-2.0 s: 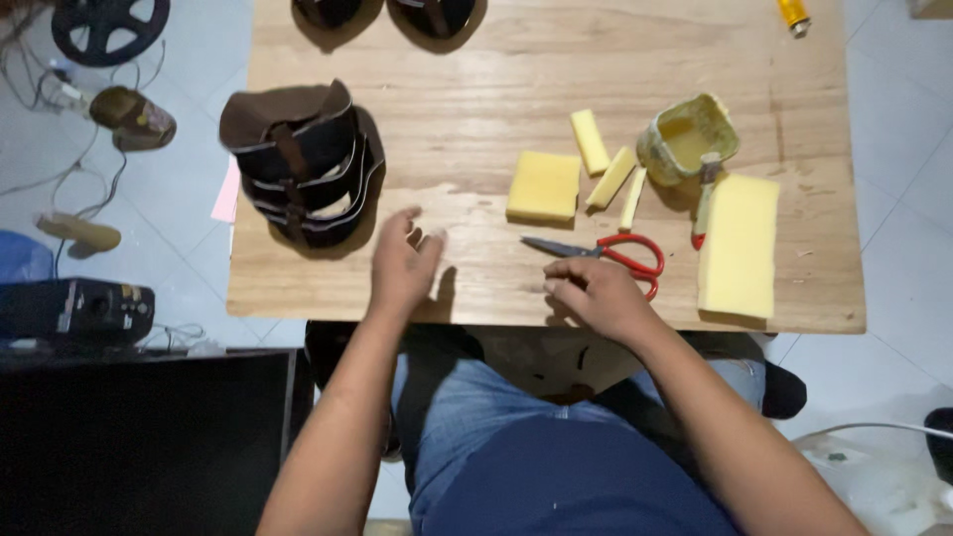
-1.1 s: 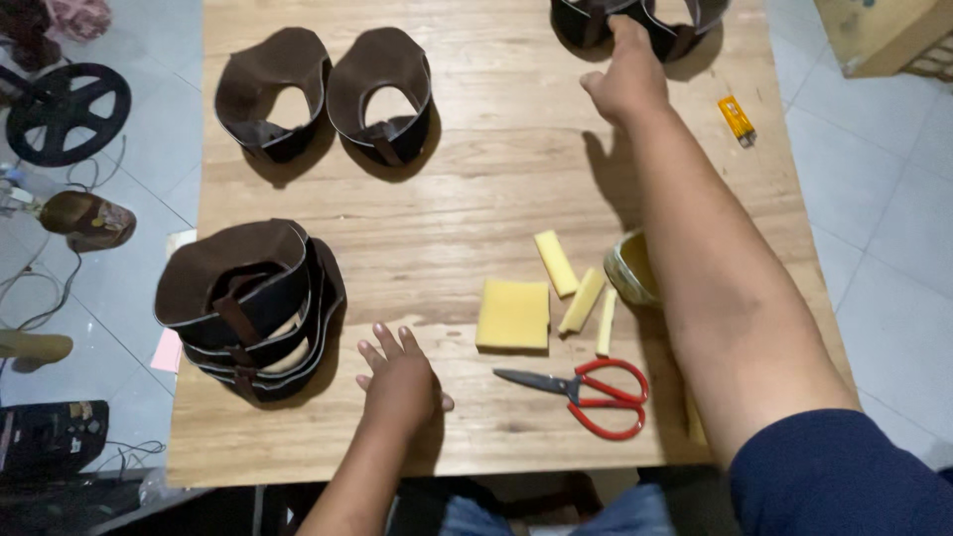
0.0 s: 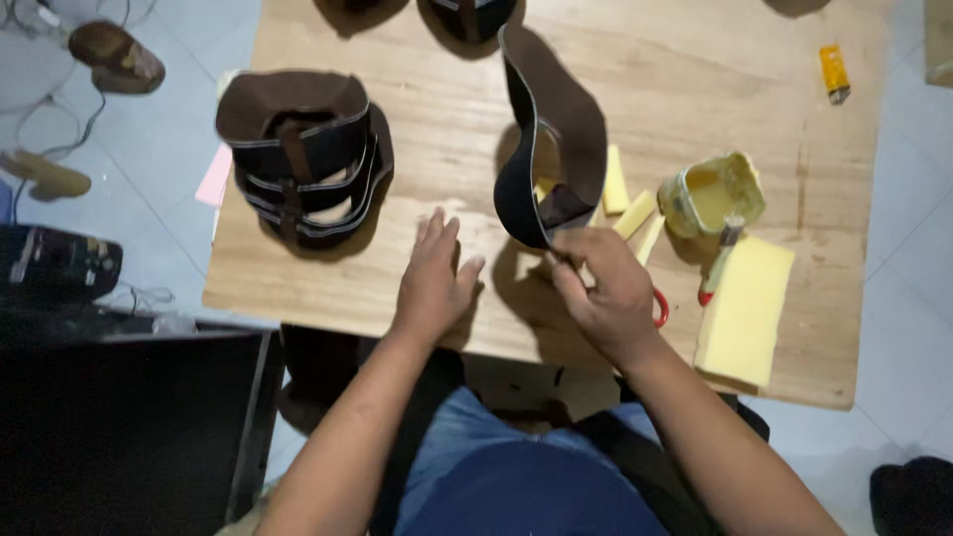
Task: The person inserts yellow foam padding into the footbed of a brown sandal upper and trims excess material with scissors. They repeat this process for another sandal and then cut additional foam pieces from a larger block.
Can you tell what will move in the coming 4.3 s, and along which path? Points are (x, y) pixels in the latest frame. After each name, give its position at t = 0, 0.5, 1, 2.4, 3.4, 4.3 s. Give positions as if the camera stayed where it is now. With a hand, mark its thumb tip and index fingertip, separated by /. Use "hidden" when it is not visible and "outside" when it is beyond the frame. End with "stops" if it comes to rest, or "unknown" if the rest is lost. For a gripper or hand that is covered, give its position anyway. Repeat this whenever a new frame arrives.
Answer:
brown and black sandal upper: (554, 146) (575, 300) (602, 352) (594, 344) (591, 310) (462, 355)
left hand: (499, 277)/(461, 214) (497, 365)/(489, 312) (522, 387)/(521, 345) (503, 360)/(502, 353) (527, 403)/(505, 329) (517, 372)/(519, 347)
right hand: (553, 264)/(559, 248) (532, 383)/(535, 347) (533, 371)/(535, 359) (523, 365)/(525, 350) (540, 362)/(534, 355) (552, 358)/(580, 319)

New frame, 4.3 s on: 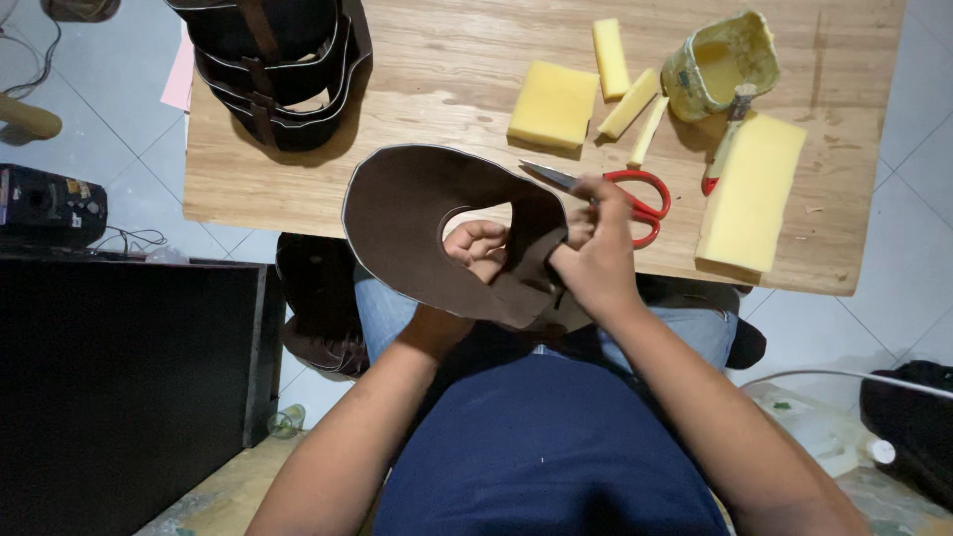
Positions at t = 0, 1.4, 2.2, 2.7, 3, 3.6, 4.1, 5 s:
brown and black sandal upper: (454, 235) (445, 298) (440, 262) (448, 252) (454, 243) (458, 232) (462, 235) (457, 223)
yellow foam strip: (610, 58) (610, 58) (604, 48) (540, 198) (526, 219) (524, 231) (536, 215) (519, 239)
left hand: (512, 250)/(513, 227) (516, 287)/(514, 264) (508, 221)/(521, 204) (517, 225)/(524, 212) (524, 219)/(523, 200) (518, 200)/(523, 191) (517, 211)/(513, 212) (504, 203)/(498, 209)
right hand: (548, 236)/(577, 191) (518, 265)/(518, 241) (589, 66)/(622, 28) (536, 222)/(558, 189) (525, 212)/(527, 189) (520, 208)/(533, 196) (527, 214)/(540, 194) (503, 213)/(506, 199)

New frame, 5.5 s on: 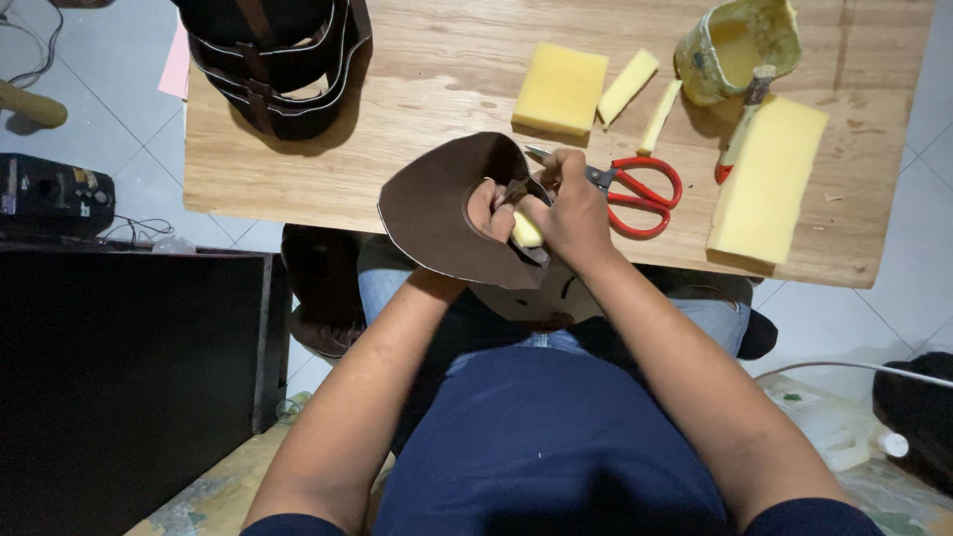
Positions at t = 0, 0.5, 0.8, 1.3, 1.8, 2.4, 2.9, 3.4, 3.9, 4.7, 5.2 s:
brown and black sandal upper: (462, 211) (466, 223) (470, 260) (482, 270) (478, 272) (468, 267) (450, 238) (440, 212) (437, 204) (446, 226) (474, 235)
yellow foam strip: (526, 228) (527, 232) (520, 222) (516, 211) (514, 210) (505, 211) (509, 224) (507, 226) (503, 234) (503, 237) (509, 232)
left hand: (514, 192)/(511, 186) (528, 209)/(525, 182) (529, 255)/(523, 210) (514, 222)/(514, 205) (514, 214)/(515, 204) (497, 223)/(495, 194) (520, 213)/(504, 209) (494, 193)/(490, 205) (492, 187)/(487, 193) (504, 199)/(501, 196) (528, 245)/(522, 227)
right hand: (509, 182)/(546, 141) (514, 191)/(518, 160) (517, 190)/(540, 171) (505, 213)/(524, 219) (508, 220)/(533, 227) (513, 214)/(523, 218) (495, 223)/(506, 196) (502, 221)/(503, 203) (493, 226)/(490, 214) (490, 192)/(505, 174) (521, 203)/(512, 185)

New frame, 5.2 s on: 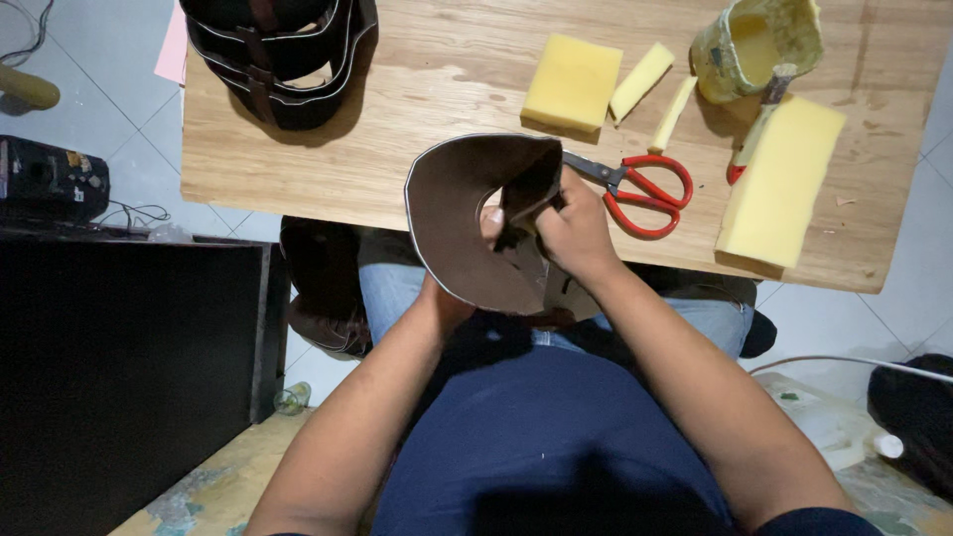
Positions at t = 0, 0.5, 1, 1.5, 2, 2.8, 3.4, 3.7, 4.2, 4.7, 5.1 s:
brown and black sandal upper: (479, 223) (457, 251) (458, 250) (475, 279) (473, 281) (459, 242) (464, 272) (482, 292) (479, 275) (491, 238) (466, 261)
yellow foam strip: (516, 221) (523, 215) (530, 209) (521, 208) (519, 222) (528, 248) hidden hidden hidden hidden hidden
left hand: (535, 235)/(529, 216) (543, 241)/(530, 196) (531, 252)/(529, 221) (504, 207)/(521, 195) (516, 231)/(524, 219) (515, 218)/(522, 211) (514, 241)/(520, 221) (518, 246)/(520, 219) (531, 273)/(517, 222) (524, 238)/(526, 215) (538, 260)/(544, 227)
right hand: (529, 192)/(520, 172) (529, 202)/(551, 186) (523, 228)/(528, 211) (517, 215)/(521, 194) (524, 222)/(519, 188) (527, 211)/(524, 200) (524, 232)/(534, 210) (525, 230)/(543, 211) (520, 244)/(542, 230) (529, 240)/(532, 213) (516, 250)/(509, 239)

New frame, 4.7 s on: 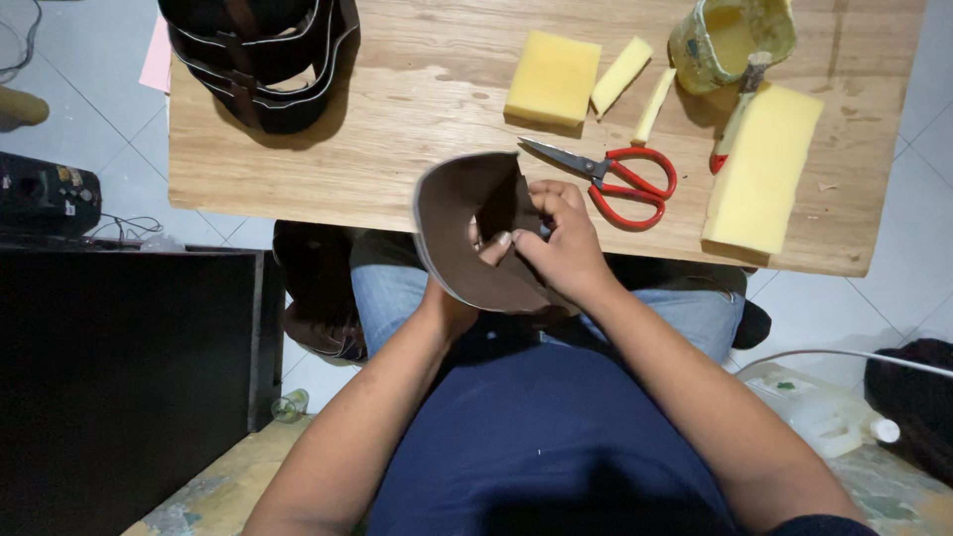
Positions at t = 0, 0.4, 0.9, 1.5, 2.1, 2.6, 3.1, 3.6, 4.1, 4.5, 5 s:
brown and black sandal upper: (479, 232) (455, 256) (463, 270) (487, 324) (470, 320) (476, 311) (489, 319) (492, 312) (497, 302) (499, 290) (490, 291)
left hand: (511, 231)/(514, 209) (526, 252)/(531, 219) (513, 250)/(516, 210) (514, 248)/(512, 216) (490, 217)/(509, 215) (491, 212)/(514, 207) (517, 237)/(527, 219) (493, 225)/(487, 203) (498, 223)/(489, 193) (495, 192)/(489, 177) (495, 194)/(494, 180)
right hand: (517, 233)/(519, 207) (505, 243)/(498, 233) (507, 233)/(537, 233) (514, 254)/(519, 233) (513, 249)/(524, 241) (509, 246)/(520, 236) (530, 226)/(522, 223) (516, 249)/(541, 228) (510, 251)/(531, 235) (500, 258)/(526, 237) (504, 269)/(498, 239)

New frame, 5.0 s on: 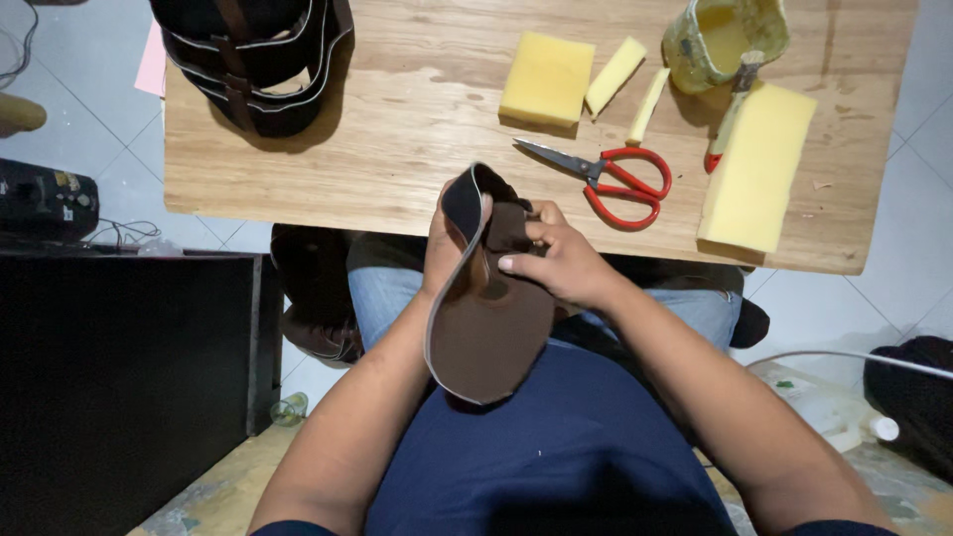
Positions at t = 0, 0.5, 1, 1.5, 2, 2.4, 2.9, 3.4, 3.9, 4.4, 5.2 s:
brown and black sandal upper: (487, 290) (470, 285) (476, 294) (509, 287) (498, 297) (489, 280) (468, 306) (457, 288) (627, 113) (538, 163) (509, 144)
left hand: (491, 193)/(490, 179) (479, 191)/(488, 189) (488, 200)/(496, 196) (522, 221)/(520, 205) (518, 232)/(505, 205) (508, 229)/(507, 201) (497, 225)/(502, 225) (503, 226)/(516, 207) (532, 250)/(522, 203) (490, 200)/(483, 184) (482, 204)/(486, 205)
right hand: (501, 268)/(495, 238) (510, 243)/(537, 245) (506, 249)/(528, 236) (527, 228)/(540, 234) (525, 245)/(539, 237) (512, 262)/(537, 214) (509, 243)/(522, 233) (519, 237)/(524, 231) (552, 194)/(551, 183) (542, 203)/(541, 190) (528, 202)/(535, 173)

